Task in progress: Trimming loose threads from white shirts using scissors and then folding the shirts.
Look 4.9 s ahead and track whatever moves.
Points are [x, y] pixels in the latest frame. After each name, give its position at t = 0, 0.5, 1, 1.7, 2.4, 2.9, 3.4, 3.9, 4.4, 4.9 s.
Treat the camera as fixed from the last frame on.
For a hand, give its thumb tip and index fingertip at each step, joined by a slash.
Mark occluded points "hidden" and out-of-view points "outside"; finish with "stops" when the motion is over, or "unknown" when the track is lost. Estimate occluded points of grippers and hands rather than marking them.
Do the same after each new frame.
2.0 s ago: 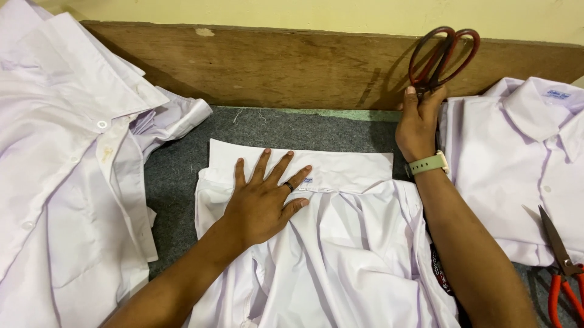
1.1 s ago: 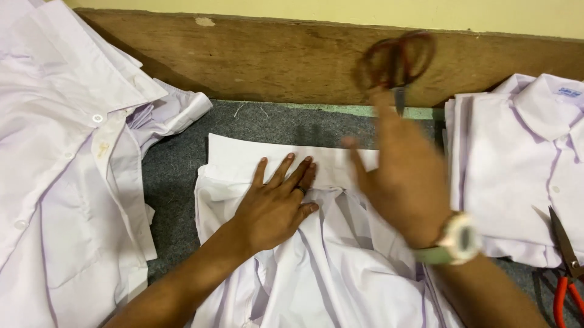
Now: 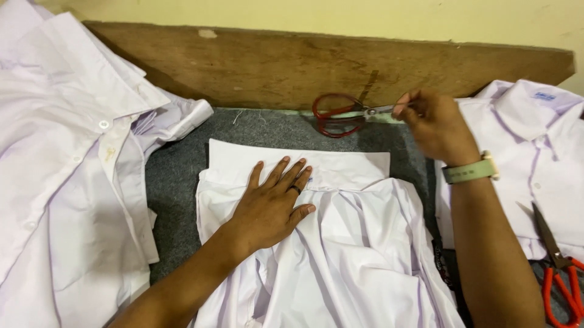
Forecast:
scissors with dark red handles: [356, 113] [402, 97] [396, 89] [395, 90] [401, 88] stops
white shirt with black badge: [321, 246] [321, 246] [321, 246] [321, 246] [321, 246] [321, 246] [312, 260] [310, 252] [311, 251] [327, 234]
right hand: [403, 109]/[396, 104] [420, 62]/[419, 61] [410, 75]/[420, 55] [403, 79]/[413, 79] [404, 73]/[432, 70] [299, 203]/[308, 168] [335, 170]/[353, 137] [347, 176]/[359, 146] [385, 170]/[401, 181] [440, 131]/[432, 130]

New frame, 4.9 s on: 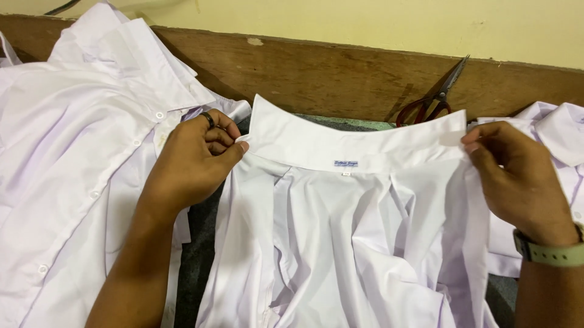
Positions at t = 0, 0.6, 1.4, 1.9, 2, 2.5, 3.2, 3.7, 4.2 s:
white shirt with black badge: [349, 232] [348, 233] [351, 243] [329, 256] stops
left hand: [243, 144]/[237, 143] [278, 172]/[279, 167] [330, 207]/[327, 196] [340, 209]/[339, 194] [340, 211]/[340, 200] [341, 216]/[341, 208] [338, 214]/[338, 205] [337, 213]/[338, 205] [345, 215]/[345, 205]
right hand: [472, 146]/[463, 144] [444, 167]/[438, 153] [411, 184]/[409, 191] [355, 217]/[357, 214] [353, 215]/[358, 216] [348, 219]/[350, 219] [350, 219]/[359, 223] [358, 214]/[363, 221] [351, 218]/[345, 218]

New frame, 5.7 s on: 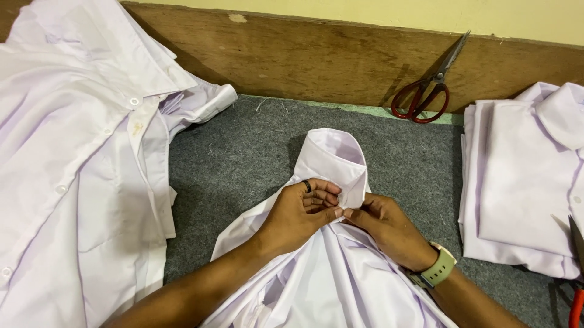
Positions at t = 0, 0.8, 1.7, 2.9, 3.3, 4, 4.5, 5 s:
left hand: [342, 212]/[339, 193] [334, 209]/[339, 199] [341, 218]/[337, 203] [341, 210]/[338, 200] [343, 209]/[337, 205] [347, 215]/[348, 201] [339, 202]/[341, 203] [338, 202]/[338, 202]
right hand: [343, 209]/[332, 204] [357, 204]/[358, 200] [345, 211]/[333, 211] [346, 216]/[347, 207] [349, 215]/[346, 203] [344, 215]/[346, 204] [338, 217]/[344, 208] [339, 215]/[348, 198]

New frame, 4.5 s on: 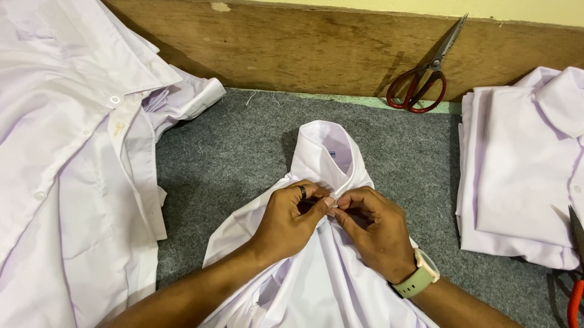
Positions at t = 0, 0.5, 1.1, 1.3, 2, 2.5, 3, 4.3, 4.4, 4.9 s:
left hand: [332, 199]/[335, 199] [331, 199]/[332, 199] [330, 203]/[341, 196] [333, 204]/[344, 193] [333, 198]/[332, 200] [330, 202]/[338, 202] [329, 201]/[334, 200] [309, 175]/[325, 145] [308, 171]/[319, 141] [314, 168]/[297, 125]
right hand: [332, 214]/[337, 204] [334, 211]/[342, 194] [330, 221]/[339, 203] [328, 225]/[338, 204] [334, 213]/[339, 197] [331, 222]/[337, 208] [337, 219]/[338, 204] [330, 220]/[331, 201] [335, 222]/[333, 196] [342, 175]/[352, 151]

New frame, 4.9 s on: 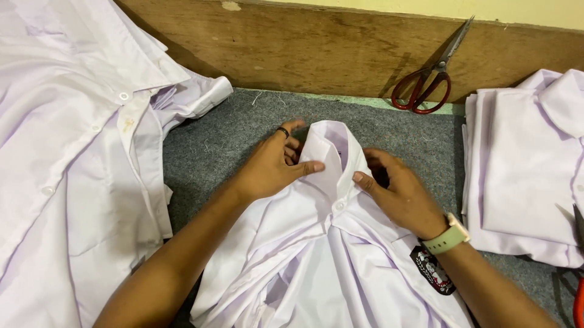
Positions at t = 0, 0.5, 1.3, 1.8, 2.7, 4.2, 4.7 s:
left hand: [321, 167]/[303, 124] [312, 155]/[310, 154] [320, 183]/[307, 180] [320, 172]/[293, 181] [318, 169]/[305, 134] [320, 169]/[308, 143] [325, 174]/[321, 163]
right hand: [349, 173]/[358, 150] [384, 158]/[372, 173] [370, 197]/[378, 170] [376, 200]/[396, 194] [372, 185]/[380, 139] [365, 170]/[384, 144] [362, 182]/[364, 166]

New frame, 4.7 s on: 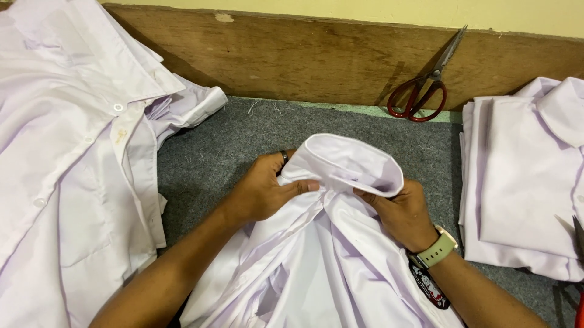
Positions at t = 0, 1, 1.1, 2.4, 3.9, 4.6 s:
left hand: [318, 184]/[315, 173] [303, 169]/[306, 146] [296, 167]/[299, 120] [322, 172]/[320, 174] [328, 192]/[323, 167] [329, 196]/[322, 168]
right hand: [357, 191]/[359, 175] [377, 169]/[363, 164] [376, 174]/[378, 150] [348, 208]/[347, 193] [350, 199]/[356, 184] [354, 192]/[356, 191]

